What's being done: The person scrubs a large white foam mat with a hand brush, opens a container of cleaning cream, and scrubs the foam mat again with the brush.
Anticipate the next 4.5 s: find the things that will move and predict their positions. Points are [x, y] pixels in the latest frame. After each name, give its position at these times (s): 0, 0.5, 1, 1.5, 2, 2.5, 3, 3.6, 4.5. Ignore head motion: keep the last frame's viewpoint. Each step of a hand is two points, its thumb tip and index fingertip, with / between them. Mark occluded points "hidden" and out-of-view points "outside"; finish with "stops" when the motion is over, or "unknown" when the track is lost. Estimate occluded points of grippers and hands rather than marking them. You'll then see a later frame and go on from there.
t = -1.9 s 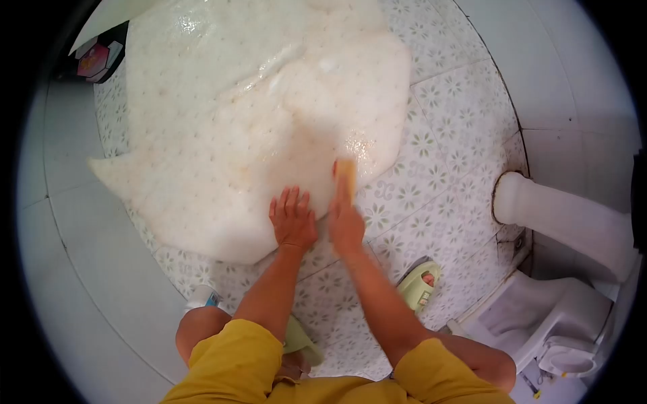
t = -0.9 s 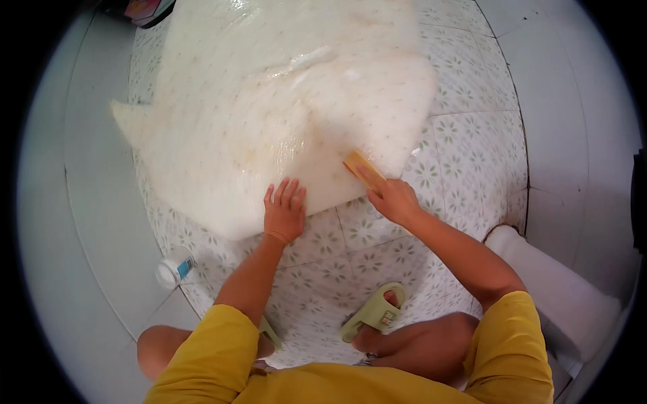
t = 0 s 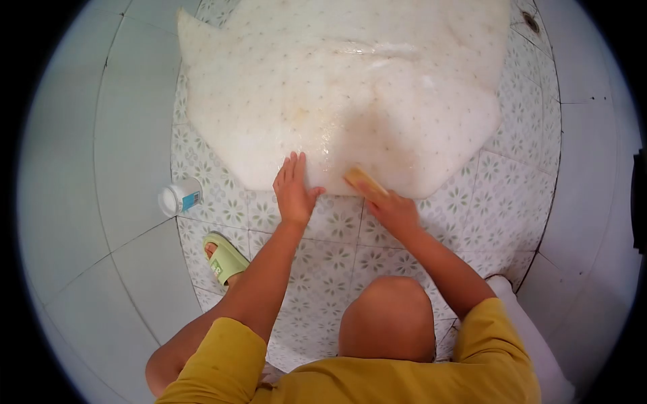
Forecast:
wooden hand brush with red bristles: [368, 186] [373, 191] [340, 174] [324, 167] [324, 165] [317, 169] [305, 166] [289, 169] [315, 160]
left hand: [321, 191]/[301, 155] [322, 192]/[302, 156] [322, 193]/[301, 155] [319, 195]/[296, 158] [294, 191]/[291, 160] [290, 183]/[280, 164] [292, 191]/[290, 180] [282, 194]/[283, 187] [286, 191]/[288, 165]
right hand: [368, 203]/[360, 180] [382, 210]/[367, 192] [346, 194]/[331, 173] [335, 187]/[318, 166] [332, 186]/[317, 163] [320, 190]/[313, 163] [297, 182]/[302, 158] [281, 171]/[285, 148] [300, 164]/[323, 142]

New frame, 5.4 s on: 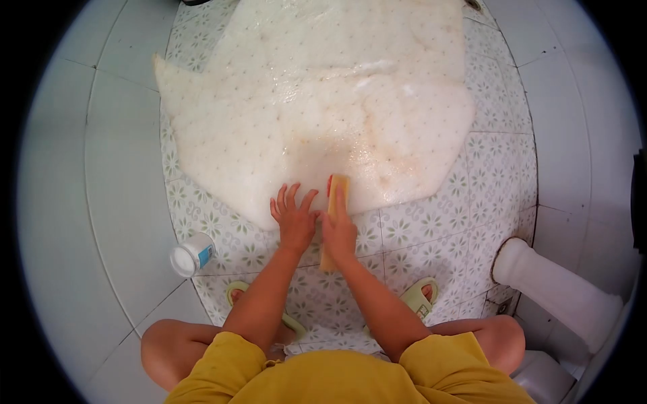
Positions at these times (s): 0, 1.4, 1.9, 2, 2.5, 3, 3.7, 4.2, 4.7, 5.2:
wooden hand brush with red bristles: [337, 207] [355, 172] [334, 194] [361, 185] [397, 177] [381, 180] [418, 191] [431, 191] [418, 204] [405, 211]
left hand: [314, 212]/[316, 192] [317, 215]/[319, 195] [320, 204]/[319, 192] [320, 204]/[320, 192] [322, 206]/[330, 186] [342, 206]/[346, 185] [354, 205]/[382, 183] [376, 204]/[383, 183] [373, 208]/[386, 186] [363, 215]/[375, 196]
right hand: [325, 212]/[343, 186] [346, 181]/[354, 152] [338, 190]/[338, 164] [353, 189]/[356, 160] [384, 183]/[397, 158] [374, 183]/[389, 155] [409, 186]/[427, 176] [419, 190]/[436, 182] [406, 202]/[427, 194] [392, 211]/[415, 199]

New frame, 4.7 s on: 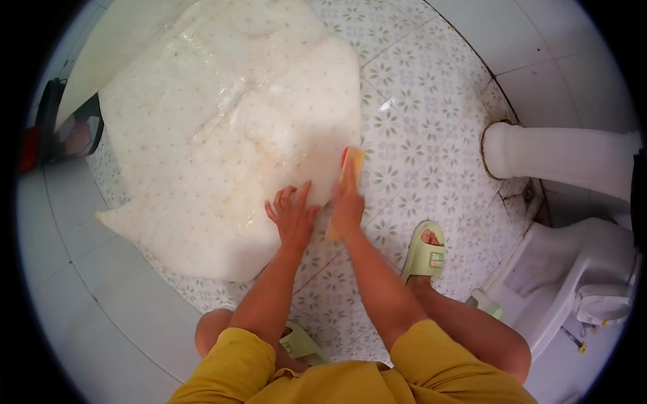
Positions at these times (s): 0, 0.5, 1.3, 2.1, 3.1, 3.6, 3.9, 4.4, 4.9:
wooden hand brush with red bristles: [349, 178] [339, 193] [333, 159] [319, 210] [318, 161] [315, 164] [308, 176] [302, 163] [299, 170]
left hand: [315, 208]/[308, 185] [310, 219]/[307, 198] [312, 217]/[306, 199] [301, 217]/[299, 196] [301, 217]/[297, 200] [301, 219]/[297, 202] [299, 221]/[297, 204] stops
right hand: [335, 185]/[352, 161] [327, 203]/[341, 177] [322, 165]/[336, 138] [313, 220]/[320, 196] [309, 178]/[317, 155] [306, 177]/[316, 152] [301, 190]/[309, 161] [295, 177]/[302, 150] [294, 187]/[297, 162]

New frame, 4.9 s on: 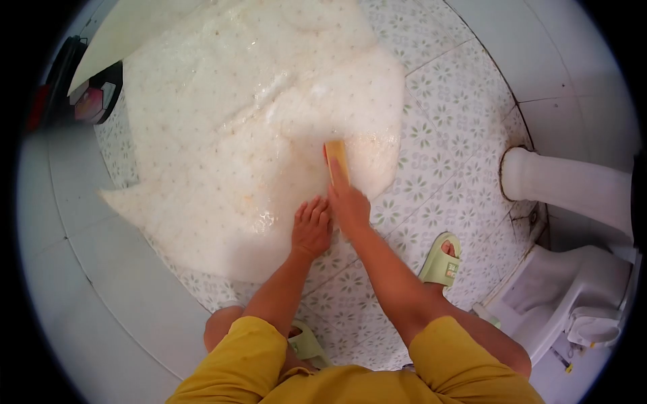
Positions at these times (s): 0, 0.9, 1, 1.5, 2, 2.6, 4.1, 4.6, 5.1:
wooden hand brush with red bristles: [338, 170] [339, 180] [343, 206] [347, 193] [348, 167] [355, 180] [334, 177] [327, 175] [340, 190]
right hand: [331, 186]/[337, 161] [331, 199]/[337, 170] [335, 226]/[340, 197] [339, 210]/[346, 182] [340, 182]/[350, 152] [343, 196]/[356, 167] [331, 195]/[332, 164] [335, 199]/[323, 172] [348, 214]/[332, 186]

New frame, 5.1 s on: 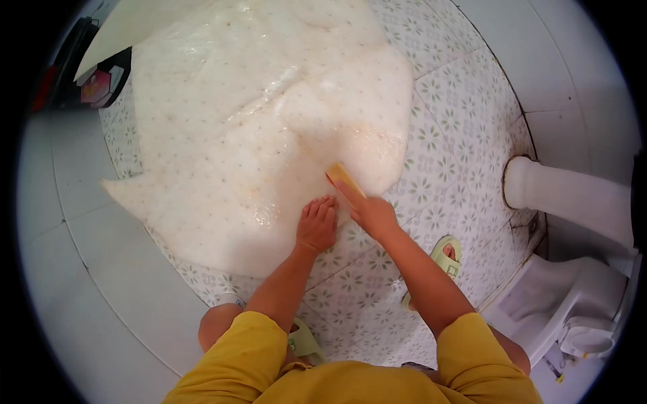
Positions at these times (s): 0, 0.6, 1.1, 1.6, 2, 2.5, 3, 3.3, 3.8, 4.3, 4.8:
wooden hand brush with red bristles: [347, 188] [355, 201] [388, 209] [399, 195] [399, 182] [406, 157] [403, 162] [395, 170] [368, 150] [353, 156] [337, 94]
left hand: [335, 216]/[334, 204] [335, 218]/[337, 205] [368, 193]/[374, 175] [363, 208]/[372, 189] [362, 206]/[370, 187] [363, 205]/[371, 186] [363, 204]/[372, 185] [364, 202]/[372, 182] [362, 203]/[367, 182] [314, 236]/[321, 215] [342, 219]/[354, 188]
right hand: [353, 212]/[339, 183] [350, 223]/[352, 189] [376, 220]/[395, 191] [390, 196]/[403, 178] [388, 189]/[400, 171] [394, 162]/[409, 144] [391, 171]/[407, 151] [384, 177]/[400, 156] [365, 175]/[383, 148] [347, 181]/[359, 147] [344, 110]/[341, 89]

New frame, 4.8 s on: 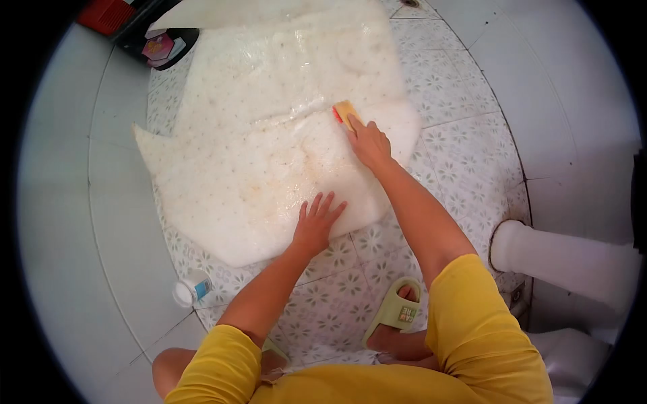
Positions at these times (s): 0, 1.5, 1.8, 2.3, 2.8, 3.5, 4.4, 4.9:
wooden hand brush with red bristles: [349, 120] [397, 198] [388, 204] [398, 193] [408, 172] [385, 226] [383, 215] [381, 216]
left hand: [324, 230]/[342, 204] [365, 212]/[373, 193] [362, 218]/[375, 202] [363, 216]/[373, 203] [363, 217]/[372, 204] [363, 216]/[372, 203] [364, 215]/[372, 202] [357, 220]/[367, 206]
right hand: [351, 134]/[354, 117] [397, 222]/[397, 193] [374, 218]/[388, 198] [387, 200]/[402, 186] [400, 175]/[413, 164] [375, 233]/[390, 217] [372, 227]/[386, 208] [370, 226]/[383, 206]

